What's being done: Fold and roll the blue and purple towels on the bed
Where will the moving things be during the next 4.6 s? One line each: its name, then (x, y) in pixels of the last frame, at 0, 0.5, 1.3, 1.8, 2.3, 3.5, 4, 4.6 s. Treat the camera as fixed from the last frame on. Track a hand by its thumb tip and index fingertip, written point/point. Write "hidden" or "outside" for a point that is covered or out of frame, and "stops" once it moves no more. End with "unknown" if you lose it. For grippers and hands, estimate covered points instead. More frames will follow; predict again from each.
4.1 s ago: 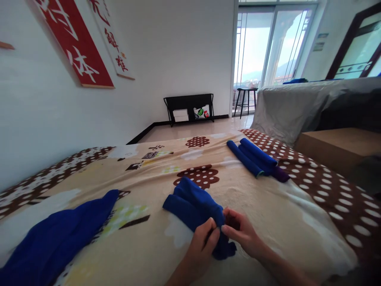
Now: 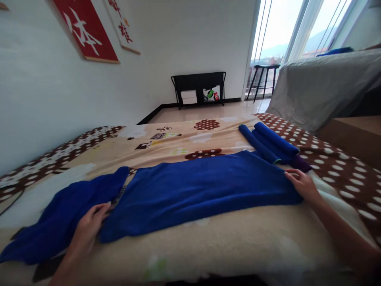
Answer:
blue towel with white tag: (199, 191) (201, 194) (199, 212) (193, 199) (189, 192) hidden (196, 196) (196, 200)
left hand: (119, 201)/(112, 205) (97, 218)/(94, 219) (141, 176)/(141, 173) (131, 172)/(130, 175) (131, 165)/(131, 168) unknown
right hand: (283, 174)/(285, 174) (299, 189)/(297, 180) (252, 164)/(254, 162) (248, 158)/(253, 160) (242, 151)/(242, 151) unknown

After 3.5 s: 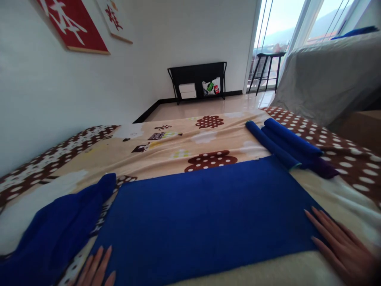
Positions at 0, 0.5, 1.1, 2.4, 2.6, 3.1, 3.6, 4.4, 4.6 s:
blue towel with white tag: hidden (206, 219) (205, 219) (207, 212) (206, 214) (251, 140) (221, 167) (218, 205) (217, 207)

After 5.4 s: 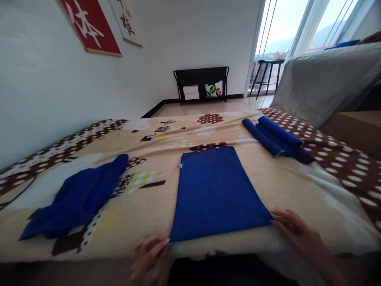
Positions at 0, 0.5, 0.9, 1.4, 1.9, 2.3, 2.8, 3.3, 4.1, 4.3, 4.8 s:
blue towel with white tag: (215, 191) (216, 189) (217, 188) (215, 193) (216, 192) (216, 189) (217, 191) (216, 187) (214, 185) stops
left hand: (161, 246)/(164, 242) (208, 219)/(208, 198) (197, 198)/(198, 186) (192, 160)/(189, 153) (206, 179)/(207, 166) (185, 239)/(192, 220) (168, 248)/(182, 236) (171, 232)/(178, 226) (211, 242)/(219, 221) (228, 236)/(231, 216) (178, 238)/(185, 221)
right hand: (278, 224)/(276, 214) (229, 217)/(223, 197) (239, 191)/(234, 177) (221, 156)/(220, 149) (219, 175)/(216, 163) (259, 233)/(247, 213) (271, 230)/(261, 223) (269, 216)/(261, 213) (268, 218)/(262, 211) (254, 220)/(246, 207) (265, 225)/(254, 209)

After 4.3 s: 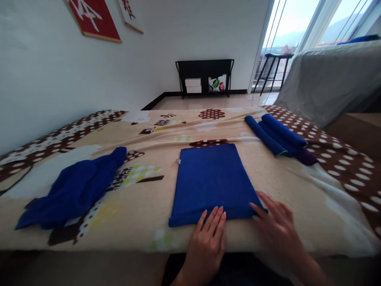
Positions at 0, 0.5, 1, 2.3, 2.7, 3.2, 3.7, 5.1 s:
blue towel with white tag: (214, 182) (212, 182) (213, 181) (212, 177) (212, 176) (213, 179) (213, 179) (212, 170)
left hand: (225, 236)/(230, 216) (175, 235)/(183, 220) (169, 218)/(174, 216) (195, 209)/(198, 193) (200, 203)/(202, 186) (189, 194)/(191, 179) (174, 210)/(185, 203) (204, 186)/(207, 174)
right hand: (252, 221)/(245, 208) (263, 226)/(253, 210) (263, 208)/(258, 207) (233, 204)/(230, 187) (232, 201)/(229, 182) (237, 187)/(235, 172) (257, 203)/(246, 196) (220, 186)/(214, 175)

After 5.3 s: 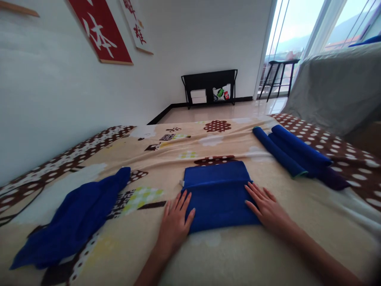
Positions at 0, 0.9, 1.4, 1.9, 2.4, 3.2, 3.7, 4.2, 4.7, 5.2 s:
blue towel with white tag: (220, 195) (222, 218) (222, 217) (223, 219) (222, 219) (222, 219) (221, 216) (220, 208) (218, 201) (217, 204)
left hand: (194, 207)/(194, 192) (179, 253)/(191, 246) (197, 261)/(199, 236) (182, 229)/(186, 217) (186, 192)/(186, 191) (200, 196)/(203, 183) (171, 231)/(180, 215) (174, 250)/(187, 235) (199, 235)/(206, 216) (188, 220)/(192, 205)
right hand: (245, 202)/(242, 185) (274, 240)/(268, 244) (254, 255)/(247, 227) (260, 205)/(252, 199) (244, 184)/(244, 181) (230, 191)/(224, 178) (265, 212)/(256, 194) (275, 232)/(257, 223) (246, 232)/(232, 212) (241, 215)/(236, 197)

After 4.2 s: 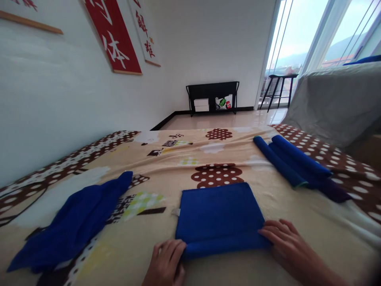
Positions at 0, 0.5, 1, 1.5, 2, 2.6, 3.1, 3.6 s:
blue towel with white tag: (220, 220) (219, 212) (218, 215) (219, 214) (218, 210) (218, 219) (217, 212) (216, 206)
left hand: (173, 262)/(186, 247) (199, 248)/(206, 227) (188, 231)/(192, 214) (197, 209)/(198, 194) (182, 244)/(194, 227) (209, 248)/(218, 223) (186, 219)/(191, 214) (204, 221)/(204, 199)
right hand: (277, 249)/(258, 238) (247, 247)/(233, 225) (242, 228)/(237, 209) (242, 202)/(236, 189) (260, 229)/(248, 220) (242, 243)/(226, 223) (249, 212)/(246, 212) (240, 212)/(230, 195)

